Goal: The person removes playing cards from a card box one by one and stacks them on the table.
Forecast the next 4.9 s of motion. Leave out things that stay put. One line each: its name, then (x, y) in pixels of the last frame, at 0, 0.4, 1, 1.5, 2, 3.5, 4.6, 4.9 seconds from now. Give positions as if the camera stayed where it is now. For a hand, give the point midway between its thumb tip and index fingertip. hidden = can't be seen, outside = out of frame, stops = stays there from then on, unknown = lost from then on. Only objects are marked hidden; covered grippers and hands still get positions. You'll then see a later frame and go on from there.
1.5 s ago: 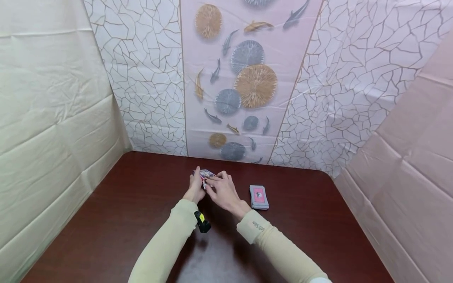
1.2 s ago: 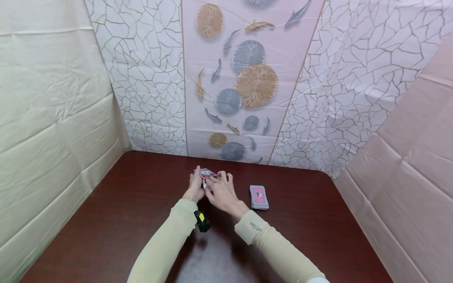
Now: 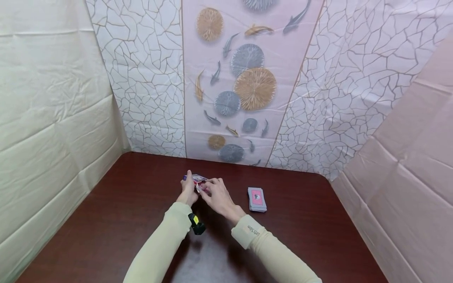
playing card box: (197, 179) (198, 179) (199, 182) (201, 182) (201, 180) (209, 178) (203, 178) (201, 179)
pink-backed playing card: (202, 186) (203, 188) (239, 181) (254, 189) (254, 193) (257, 197) stops
left hand: (190, 175) (191, 175) (189, 174) (191, 174) (190, 172) (203, 173) (194, 176) (191, 175)
right hand: (206, 190) (208, 192) (244, 186) (259, 191) (259, 195) (212, 187) (211, 190) (219, 195)

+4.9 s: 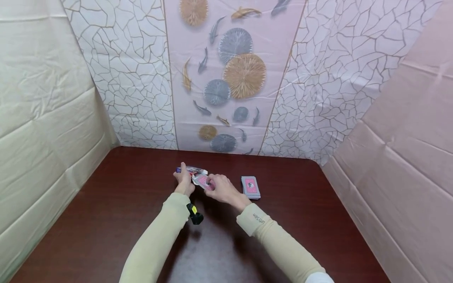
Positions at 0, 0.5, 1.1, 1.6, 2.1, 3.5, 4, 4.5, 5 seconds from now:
pink-backed playing card: (203, 182) (231, 175) (248, 180) (248, 182) (248, 181) (250, 185) (250, 185) (250, 185) hidden
pink-backed playing card: hidden hidden hidden hidden hidden hidden hidden (203, 179) (225, 176)
left hand: (183, 168) (183, 167) (183, 168) (185, 168) (186, 169) (195, 164) (189, 165) (183, 166) (182, 166)
right hand: (212, 186) (237, 180) (251, 182) (252, 182) (252, 183) (203, 177) (203, 178) (207, 183) (230, 177)

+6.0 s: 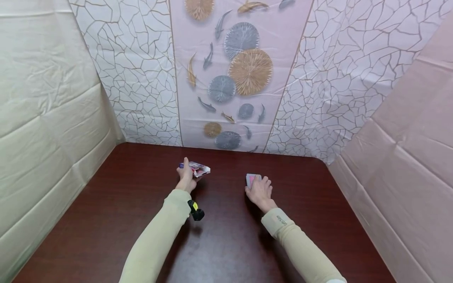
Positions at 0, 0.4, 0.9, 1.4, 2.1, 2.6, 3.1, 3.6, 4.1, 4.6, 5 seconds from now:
pink-backed playing card: hidden hidden hidden hidden hidden hidden (206, 174) (216, 177) (249, 176) (250, 180) (253, 182)
left hand: (186, 163) (188, 163) (188, 162) (190, 162) (198, 161) (194, 161) (189, 161) stops
right hand: (255, 182) (255, 183) (255, 182) (235, 171) (207, 173) (206, 174) (210, 178) (223, 179) (253, 176) stops

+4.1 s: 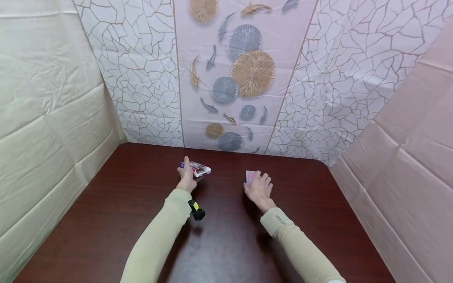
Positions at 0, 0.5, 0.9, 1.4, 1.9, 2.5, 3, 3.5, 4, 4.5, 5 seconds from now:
playing card box: (197, 169) (199, 167) (200, 169) (200, 170) (202, 168) (207, 164) (203, 164) (201, 165) (200, 167) stops
pink-backed playing card: hidden hidden hidden hidden hidden hidden hidden (208, 174) (213, 178) (249, 171) (254, 178)
left hand: (186, 163) (188, 162) (190, 163) (190, 164) (192, 163) (200, 160) (196, 160) (191, 161) stops
right hand: (254, 178) (256, 182) (255, 181) (254, 178) (216, 168) (212, 170) (209, 171) (210, 175) (219, 181) (251, 174) (257, 181)

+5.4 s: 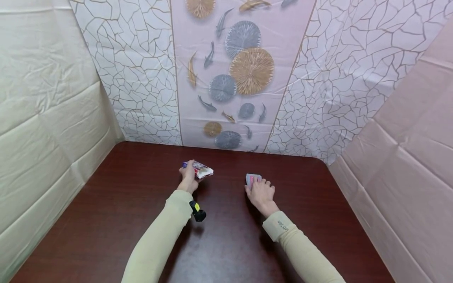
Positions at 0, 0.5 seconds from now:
playing card box: (200, 169) (210, 178)
left hand: (194, 164) (214, 170)

